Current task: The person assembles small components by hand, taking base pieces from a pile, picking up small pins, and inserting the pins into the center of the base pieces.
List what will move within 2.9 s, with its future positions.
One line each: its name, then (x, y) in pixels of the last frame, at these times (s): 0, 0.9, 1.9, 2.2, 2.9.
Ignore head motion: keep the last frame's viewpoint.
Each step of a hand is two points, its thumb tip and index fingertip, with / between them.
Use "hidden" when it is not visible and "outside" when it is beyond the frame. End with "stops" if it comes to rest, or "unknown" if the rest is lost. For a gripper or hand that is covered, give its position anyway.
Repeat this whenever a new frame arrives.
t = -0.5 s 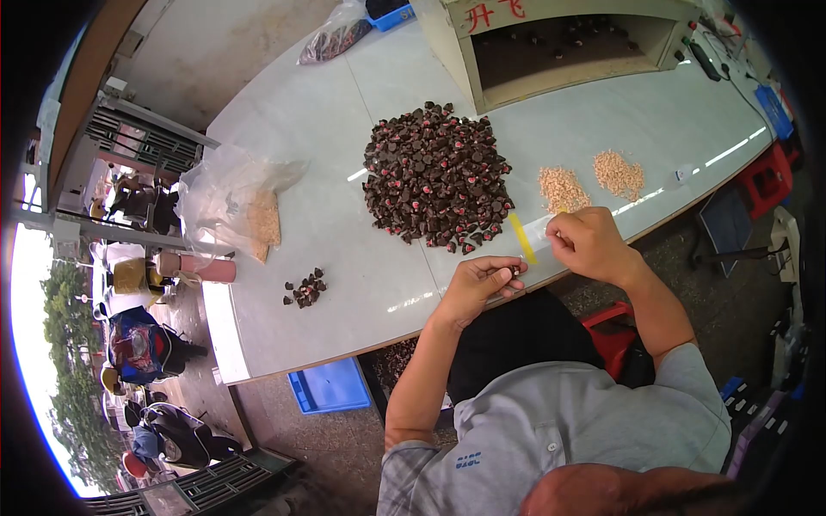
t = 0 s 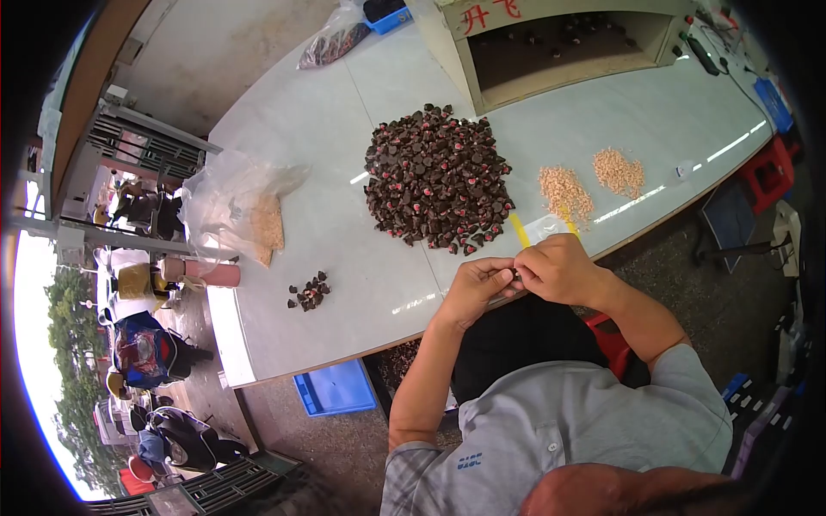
right hand: (523, 268)/(527, 267) (672, 399)/(689, 391) (580, 279)/(595, 263) (524, 273)/(535, 265) (567, 227)/(571, 238)

